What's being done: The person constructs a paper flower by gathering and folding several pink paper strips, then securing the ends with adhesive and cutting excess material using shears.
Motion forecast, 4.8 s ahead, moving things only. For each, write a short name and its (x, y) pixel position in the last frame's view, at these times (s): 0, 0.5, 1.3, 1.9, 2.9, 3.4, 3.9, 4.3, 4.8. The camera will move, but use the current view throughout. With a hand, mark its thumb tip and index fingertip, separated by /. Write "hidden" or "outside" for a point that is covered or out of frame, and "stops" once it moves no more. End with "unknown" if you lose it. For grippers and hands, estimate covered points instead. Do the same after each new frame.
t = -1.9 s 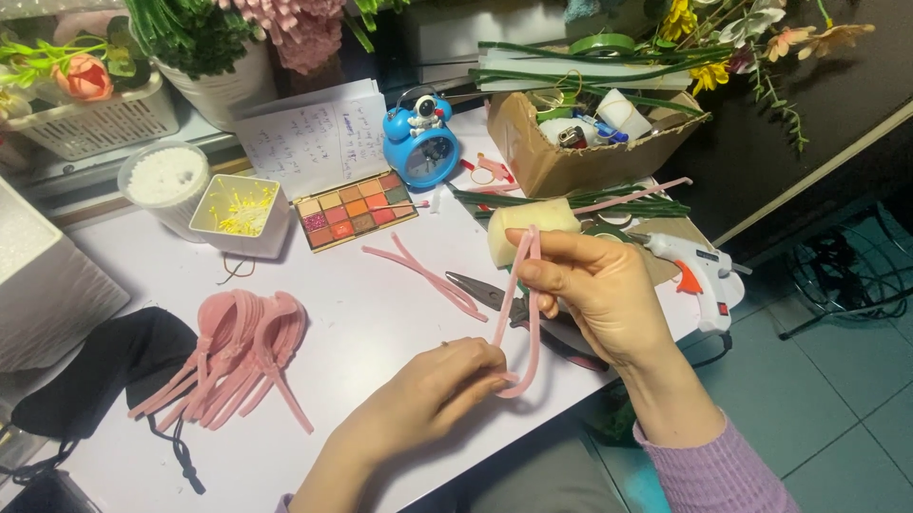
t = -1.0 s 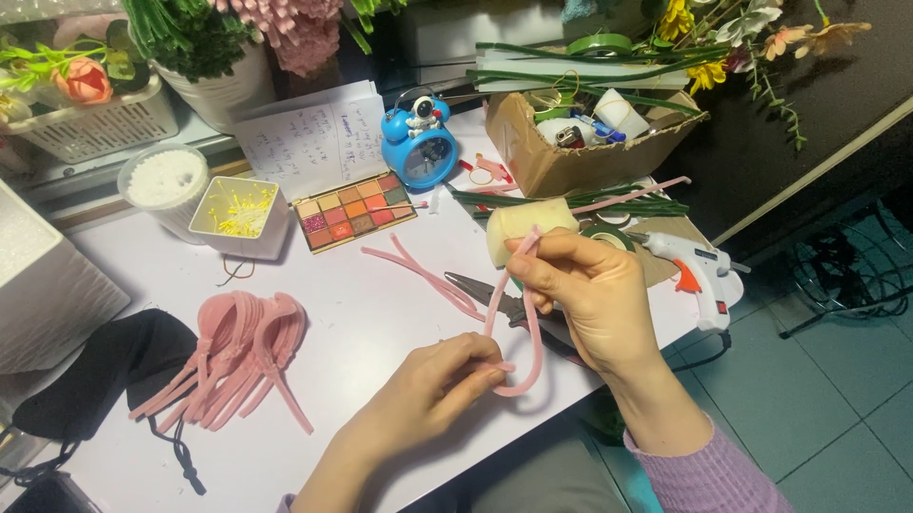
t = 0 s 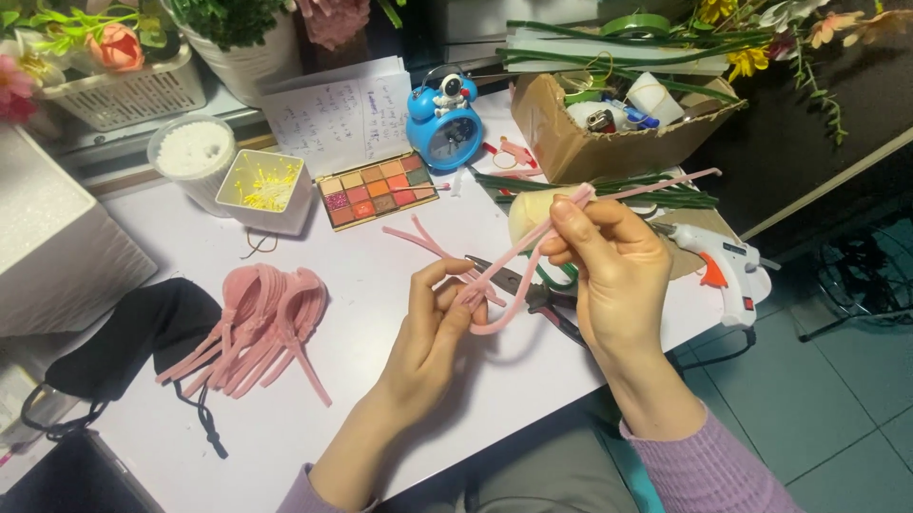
pink pipe cleaner bundle: (511, 268) (517, 254) (548, 240) (542, 237) (515, 237) (500, 263) (493, 276) (485, 275) (483, 291)
left hand: (462, 300)/(470, 272) (468, 298)/(463, 272) (472, 308)/(484, 288) (480, 303)/(493, 289) (468, 290)/(486, 281) (478, 297)/(494, 303) (475, 300)/(488, 313) (463, 294)/(480, 308) (472, 305)/(488, 323)
right hand: (565, 208)/(564, 215) (591, 197)/(588, 191) (623, 169)/(622, 167) (607, 165)/(603, 167) (491, 258)/(485, 258) (499, 252)/(500, 249) (489, 289)/(490, 276) (470, 286)/(473, 283) (489, 300)/(480, 297)

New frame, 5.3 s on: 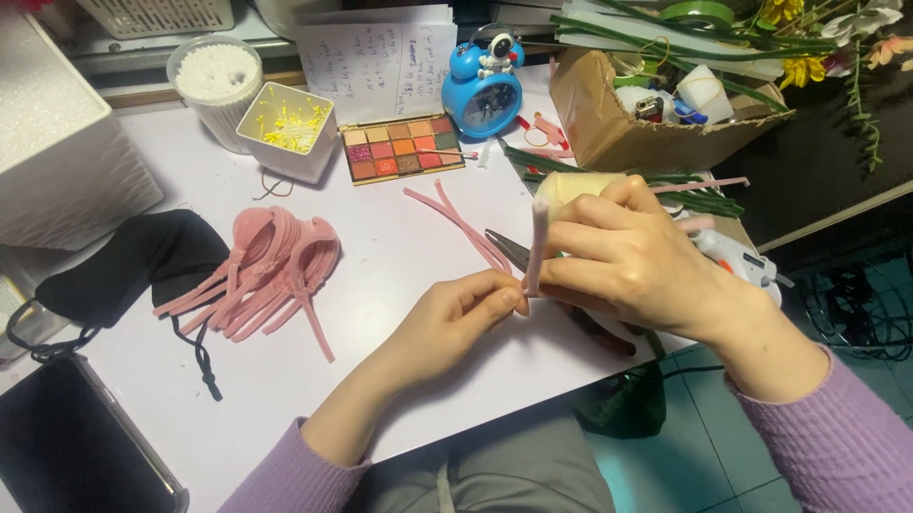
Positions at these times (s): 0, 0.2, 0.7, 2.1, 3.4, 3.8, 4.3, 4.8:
pink pipe cleaner bundle: (531, 282) (527, 273) (519, 232) (486, 271) (504, 282) (515, 272) (518, 289) (526, 256)
left hand: (515, 293)/(523, 319) (511, 289)/(522, 294) (509, 280)/(530, 240) (489, 253)/(482, 244) (505, 276)/(496, 269) (498, 263)/(488, 251) (498, 278)/(497, 267) (496, 275)/(500, 280)
right hand: (532, 283)/(552, 277) (526, 287)/(543, 274) (529, 270)/(523, 263) (496, 264)/(491, 256) (511, 259)/(498, 248) (519, 272)/(504, 247) (520, 297)/(510, 280) (601, 209)/(603, 208)

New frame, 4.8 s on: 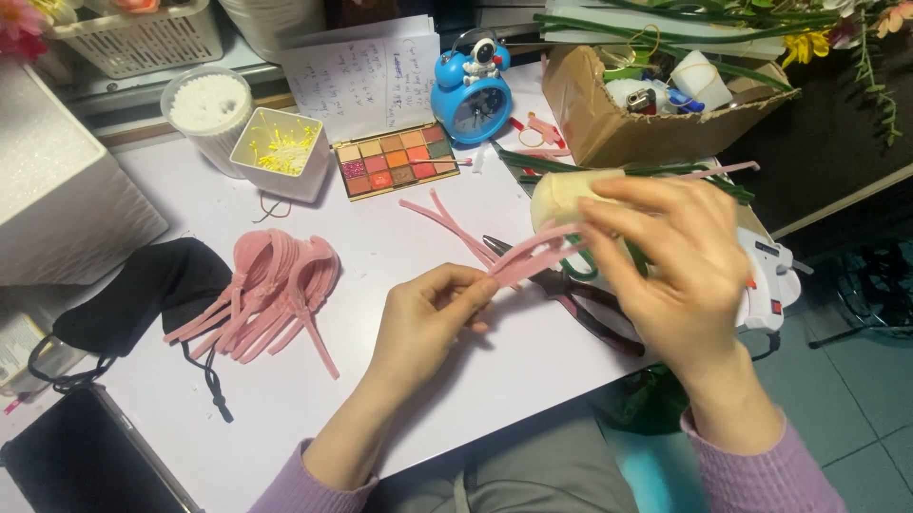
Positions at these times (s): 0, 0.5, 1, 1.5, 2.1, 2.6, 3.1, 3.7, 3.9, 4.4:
pink pipe cleaner bundle: (516, 265) (477, 216) (536, 243) (538, 269) (526, 291) (520, 303) (509, 285) (512, 291) (509, 292) (523, 303)
left hand: (490, 285)/(496, 289) (458, 258)/(463, 259) (503, 286)/(508, 289) (522, 307)/(523, 303) (520, 303)/(531, 317) (520, 302)/(538, 321) (502, 287)/(523, 289) (506, 292)/(530, 302) (505, 286)/(531, 293) (523, 312)/(546, 339)
right hand: (586, 215)/(587, 214) (489, 321)/(469, 289) (514, 267)/(482, 252) (542, 256)/(509, 245) (543, 270)/(509, 254) (519, 301)/(494, 280) (516, 292)/(528, 283) (516, 286)/(520, 269) (506, 284)/(517, 269) (519, 304)/(523, 294)

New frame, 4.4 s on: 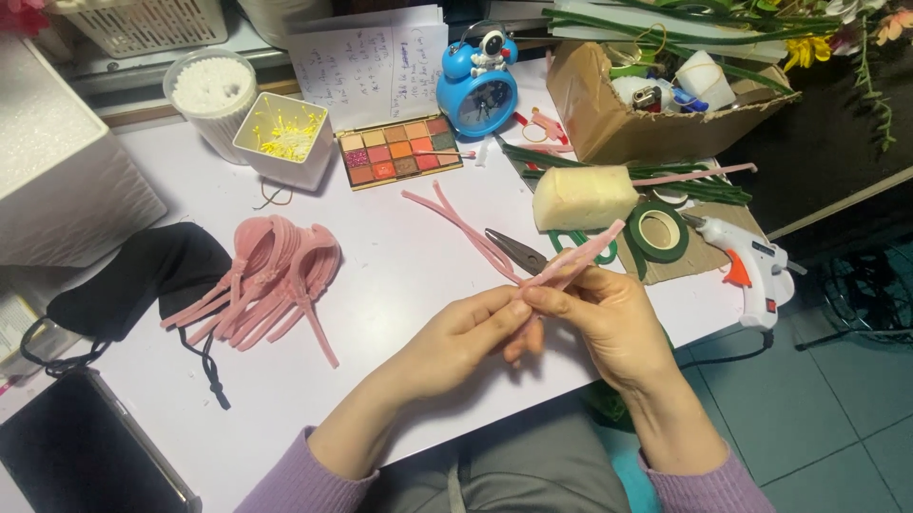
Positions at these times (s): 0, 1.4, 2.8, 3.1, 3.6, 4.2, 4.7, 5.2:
pink pipe cleaner bundle: (528, 294) (535, 288) (525, 298) (528, 300) (534, 317) (534, 315) (540, 334) (570, 296)
left hand: (528, 302)/(550, 330) (526, 291)/(537, 294) (530, 303)/(546, 313) (534, 305)/(551, 313) (537, 322)/(557, 334) (538, 320)/(555, 335) (540, 337)/(556, 354) (531, 313)/(534, 297)
right hand: (524, 295)/(527, 285) (539, 288)/(541, 275) (527, 303)/(536, 294) (528, 299)/(532, 290) (537, 323)/(534, 297) (546, 325)/(542, 286) (552, 337)/(556, 319) (580, 290)/(585, 283)

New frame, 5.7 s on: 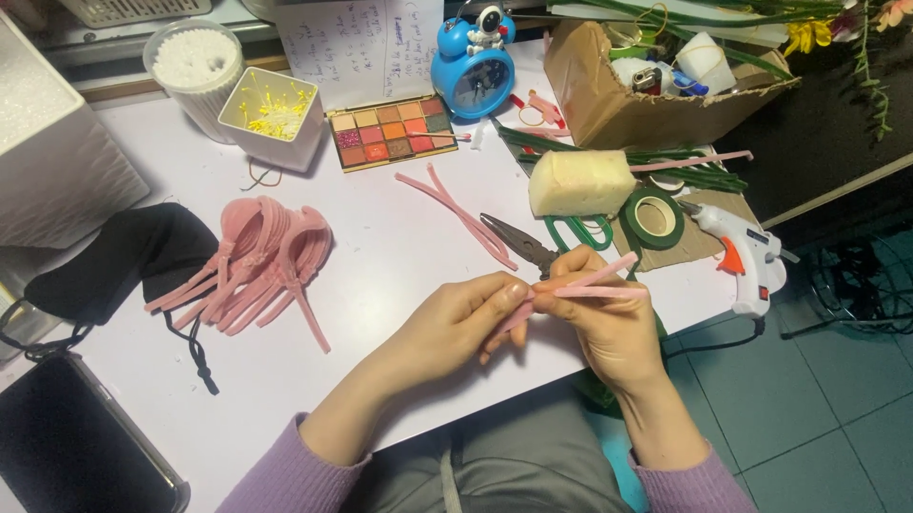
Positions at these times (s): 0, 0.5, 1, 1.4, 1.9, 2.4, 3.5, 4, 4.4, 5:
pink pipe cleaner bundle: (534, 299) (543, 306) (537, 286) (543, 315) (523, 265) (550, 310) (543, 289) (540, 299) (540, 288) (551, 313)
left hand: (522, 290)/(538, 319) (539, 318)/(561, 331) (524, 291)/(539, 308) (523, 313)/(519, 322) (511, 271)/(525, 288) (534, 320)/(533, 325) (530, 300)/(543, 294) (529, 301)/(520, 311) (533, 290)/(550, 294) (543, 316)/(545, 323)
right hand: (537, 296)/(540, 285) (536, 314)/(536, 301) (545, 286)/(546, 273) (539, 310)/(542, 301) (530, 274)/(529, 268) (544, 279)/(548, 276) (553, 296)/(553, 291) (546, 295)/(548, 293) (550, 293)/(550, 287) (551, 301)/(554, 301)

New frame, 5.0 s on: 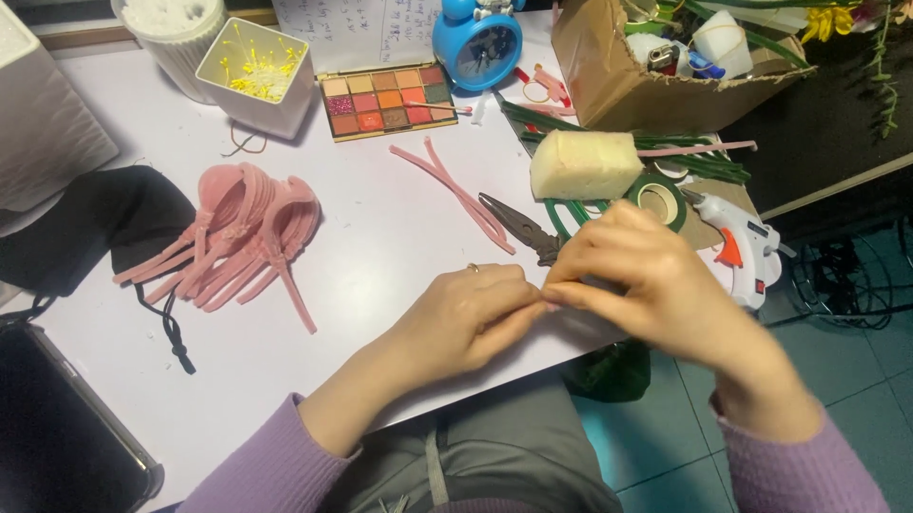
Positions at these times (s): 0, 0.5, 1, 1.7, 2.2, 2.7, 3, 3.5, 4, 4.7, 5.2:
pink pipe cleaner bundle: (548, 301) (515, 247) (538, 277) (537, 289) (559, 297) (547, 283) (545, 285) (546, 284) (536, 297) (560, 255) (502, 245)
left hand: (539, 303)/(541, 311) (509, 254)/(518, 261) (521, 284)/(522, 288) (529, 292)/(531, 319) (539, 301)/(550, 302) (533, 292)/(535, 292) (530, 293)/(537, 291) (519, 274)/(529, 276) (531, 301)/(528, 307) (527, 280)/(509, 187) (503, 252)/(516, 245)
right hand: (548, 288)/(551, 288) (521, 267)/(525, 256) (550, 268)/(565, 271) (579, 280)/(558, 278) (564, 302)/(570, 303) (569, 276)/(561, 273) (579, 280)/(557, 274) (547, 299)/(552, 304) (573, 281)/(556, 291) (578, 288)/(589, 304) (533, 270)/(536, 254)

